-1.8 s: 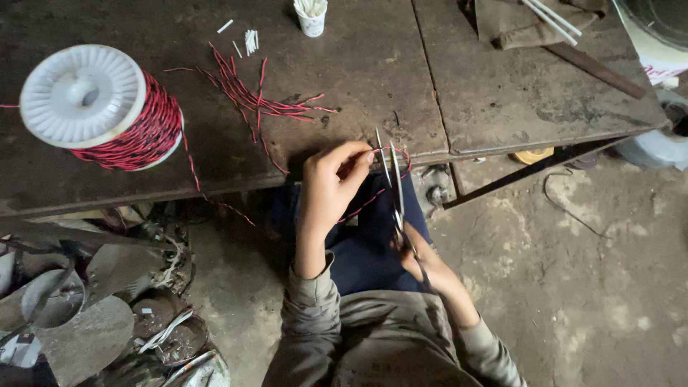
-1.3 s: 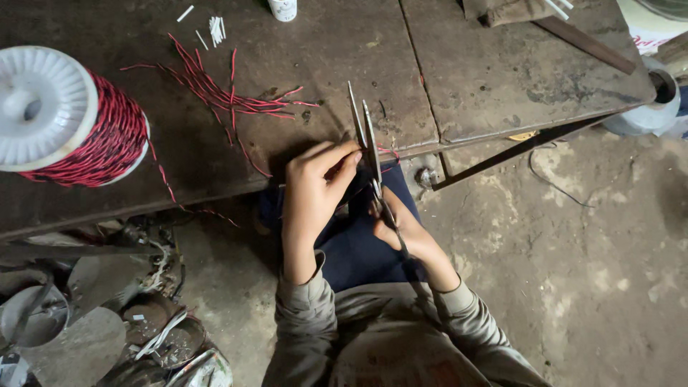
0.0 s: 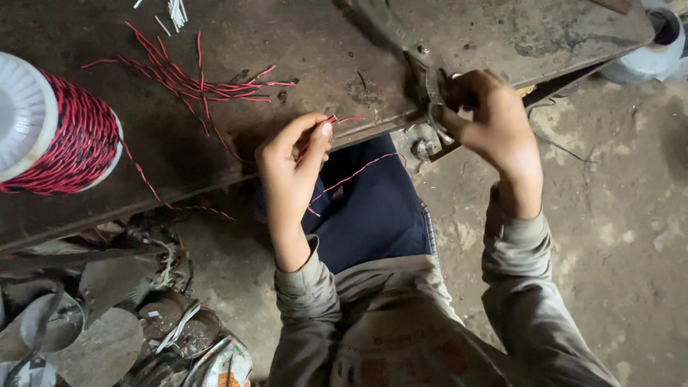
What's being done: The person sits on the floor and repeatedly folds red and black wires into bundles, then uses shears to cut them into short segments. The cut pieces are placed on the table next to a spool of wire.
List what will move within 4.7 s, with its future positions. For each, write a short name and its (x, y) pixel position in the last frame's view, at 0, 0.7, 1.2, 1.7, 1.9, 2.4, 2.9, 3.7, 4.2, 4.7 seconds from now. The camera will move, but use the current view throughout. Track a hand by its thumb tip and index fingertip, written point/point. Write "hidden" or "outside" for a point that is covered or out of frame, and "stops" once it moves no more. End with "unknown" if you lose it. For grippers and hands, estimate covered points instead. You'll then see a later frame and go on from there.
bundle of red and black twisted wire lengths: (326, 124) (315, 145) (343, 183) (356, 191) (354, 183) (354, 184) (348, 197) (288, 192) (301, 182) (391, 209)
long red and black twisted wire strand: (349, 177) (347, 184) (191, 218) (163, 229) (166, 224) (177, 224) (174, 227) (298, 240) (288, 212) (245, 220)
left hand: (326, 126)/(326, 120) (313, 145)/(308, 137) (343, 164)/(343, 152) (350, 182)/(351, 154) (348, 184)/(349, 161) (343, 187)/(342, 169) (345, 206)/(341, 191) (205, 172)/(197, 172) (190, 166)/(181, 166) (400, 225)/(393, 203)
right hand: (436, 117)/(447, 96) (396, 147)/(408, 149) (412, 209)/(422, 193) (370, 193)/(373, 183) (363, 193)/(366, 184) (356, 196)/(358, 189) (355, 204)/(353, 200) (358, 206)/(356, 217) (398, 192)/(398, 201) (404, 209)/(414, 211)

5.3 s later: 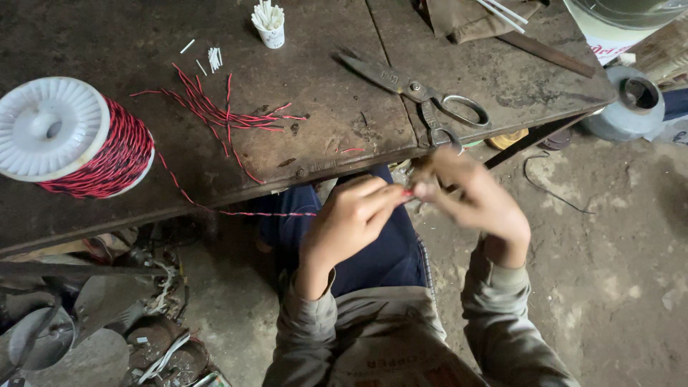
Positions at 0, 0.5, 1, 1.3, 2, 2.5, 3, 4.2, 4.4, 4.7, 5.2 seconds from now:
large metal shears: (416, 89) (439, 124) (377, 246) (358, 190) (360, 187) (362, 197) (408, 89) (411, 79) stops
bundle of red and black twisted wire lengths: (405, 195) (350, 155) (333, 152) (335, 150) (339, 154) (339, 151) (331, 152) (343, 165) (365, 171) (369, 173) (382, 172)
long red and black twisted wire strand: (274, 214) (259, 211) (246, 212) (245, 206) (253, 198) (259, 206) (259, 206) (258, 223) (265, 218) (273, 225) (278, 224)
left hand: (395, 200)/(398, 191) (349, 156)/(347, 151) (332, 155)/(330, 149) (334, 152)/(335, 144) (339, 158)/(341, 151) (336, 153)/(338, 144) (330, 156)/(328, 146) (341, 164)/(351, 153) (360, 175)/(368, 164) (369, 179)/(377, 167) (381, 182)/(391, 172)
right hand: (426, 182)/(428, 173) (446, 184)/(461, 164) (385, 279)/(372, 262) (362, 225)/(355, 208) (345, 223)/(356, 199) (350, 216)/(368, 218) (426, 128)/(434, 106) (380, 210)/(388, 206) (369, 194)/(374, 190) (376, 198)/(385, 198) (387, 194)/(390, 181)

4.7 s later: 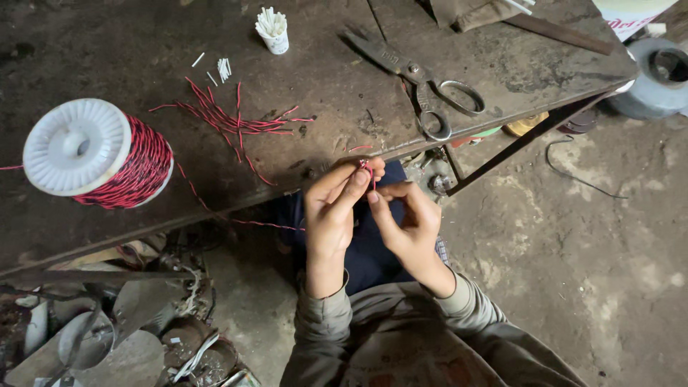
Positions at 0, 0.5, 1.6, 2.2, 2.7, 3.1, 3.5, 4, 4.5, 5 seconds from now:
large metal shears: (414, 71) (414, 71) (414, 71) (414, 71) (414, 71) (414, 71) (411, 71) (433, 180) (355, 205) (349, 188)
bundle of red and black twisted wire lengths: (364, 169) (376, 167) (330, 190) (322, 184) (319, 192) (326, 186) (297, 176) (308, 149) (306, 157) (318, 153)
long red and black twisted wire strand: (274, 225) (276, 224) (323, 233) (286, 190) (264, 183) (238, 181) (241, 177) (232, 173) (238, 175) (239, 177)
left hand: (363, 175)/(372, 162) (374, 178)/(384, 167) (298, 180)/(275, 173) (242, 179)/(214, 174) (247, 183)/(220, 174) (366, 187)/(363, 173) (335, 152)/(335, 146) (312, 144)/(311, 138) (314, 151)/(313, 146) (322, 150)/(323, 144)
right hand: (373, 194)/(383, 194) (382, 190)/(384, 176) (363, 203)/(355, 210) (389, 193)/(387, 201) (375, 186)/(382, 185) (372, 182)/(382, 181) (425, 114)/(436, 90) (416, 217)/(427, 219) (353, 240)/(350, 228) (339, 219)/(338, 202)

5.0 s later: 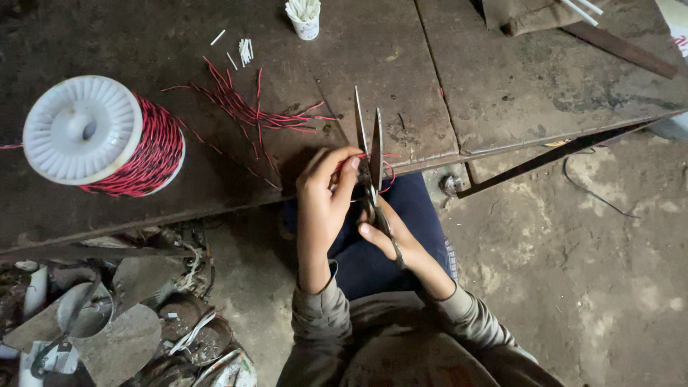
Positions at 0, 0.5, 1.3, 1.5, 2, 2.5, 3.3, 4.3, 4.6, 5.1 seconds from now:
large metal shears: (372, 193) (373, 192) (444, 91) (441, 97) stops
bundle of red and black twisted wire lengths: (349, 161) (353, 160) (297, 210) (275, 239) (247, 249) (279, 279) (278, 256) (306, 236) (306, 244) (314, 243)
long red and black twisted wire strand: (258, 175) (264, 177) (220, 170) (210, 183) (262, 175) (313, 291) (214, 204) (189, 192) (192, 186) (196, 185)
left hand: (354, 159)/(355, 151) (356, 157)/(359, 151) (283, 189)/(288, 176) (250, 210)/(257, 194) (230, 232)/(239, 220) (255, 262)/(261, 246) (261, 258)/(256, 245) (297, 243)/(290, 234) (299, 240)/(293, 224) (293, 233)/(285, 218)
right hand: (360, 228)/(358, 207) (364, 231)/(365, 220) (467, 147)/(482, 113) (385, 214)/(391, 211) (337, 234)/(328, 219) (361, 340)/(352, 319) (294, 257)/(299, 249) (307, 247)/(316, 241) (308, 240)/(301, 220) (316, 217)/(312, 226)

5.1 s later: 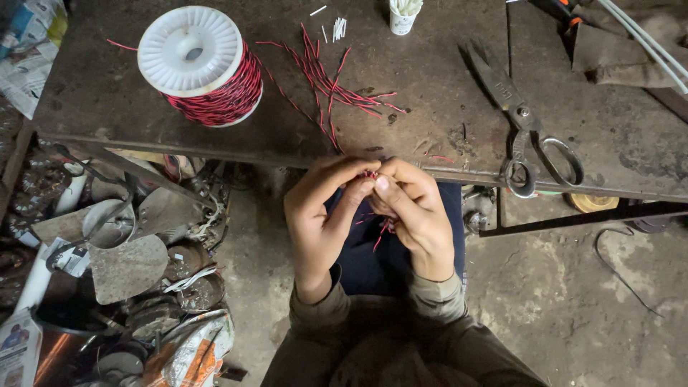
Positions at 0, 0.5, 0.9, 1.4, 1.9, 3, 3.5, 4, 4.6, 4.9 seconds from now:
large metal shears: (522, 114) (522, 114) (522, 114) (522, 114) (522, 114) (522, 114) (522, 114) (522, 114) (540, 133) (562, 156)
bundle of red and black twisted wire lengths: (376, 199) (373, 194) (300, 179) (249, 192) (227, 208) (316, 190) (290, 192) (275, 200) (260, 204) (235, 209)
long red and black twisted wire strand: (299, 110) (306, 117) (306, 119) (306, 118) (290, 122) (301, 129) (305, 144) (298, 151) (287, 149) (265, 162)
left hand: (366, 179)/(366, 161) (353, 184)/(351, 173) (243, 181)/(206, 166) (165, 217)/(119, 216) (132, 238)/(92, 238) (313, 198)/(313, 187) (290, 198)/(289, 184) (274, 208)/(268, 194) (259, 214)/(253, 202) (235, 216)/(229, 206)
right hand: (382, 179)/(374, 188) (376, 190)/(369, 201) (351, 184)/(345, 190) (322, 177)/(323, 170) (312, 178)/(315, 174) (321, 183)/(323, 162) (425, 146)/(431, 141) (525, 191)/(545, 179) (548, 191)/(579, 175) (543, 201)/(568, 194)

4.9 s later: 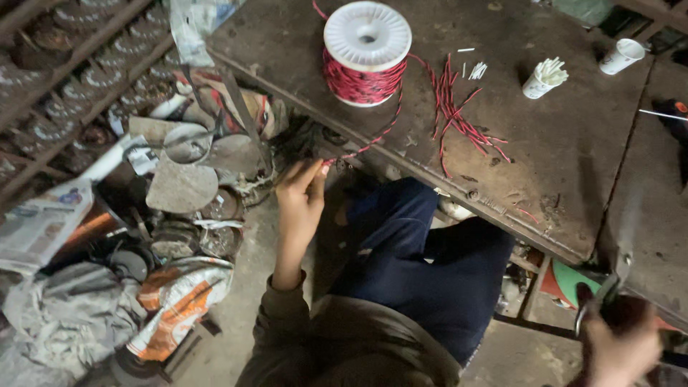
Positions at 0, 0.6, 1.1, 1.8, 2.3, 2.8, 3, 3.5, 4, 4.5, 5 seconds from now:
large metal shears: (623, 261) (395, 229) (352, 194) (368, 226) (424, 288) (436, 300) stops
bundle of red and black twisted wire lengths: (326, 163) (322, 165) (322, 165) (290, 170) (389, 173) (650, 156) (671, 170) outside (678, 190) (659, 188) (632, 170)
long red and black twisted wire strand: (385, 131) (371, 134) (375, 129) (399, 132) (399, 132) (399, 132) (399, 132) (399, 132) (399, 132) (399, 132) hidden
left hand: (323, 168)/(322, 158) (322, 172)/(322, 160) (321, 173)/(321, 159) (289, 164)/(291, 156) (394, 130)/(409, 130) outside (685, 141)/outside (637, 132)/(654, 114) (636, 121)/(666, 101) (655, 95)/(679, 71) (457, 111)/(448, 104)
right hand: (586, 295)/(614, 302) (391, 270)/(396, 246) (357, 227)/(357, 210) (370, 255)/(386, 247) (443, 337)/(442, 302) (649, 162)/(647, 154) (686, 155)/(666, 159) outside outside outside/(679, 154) (653, 153)/(651, 148)

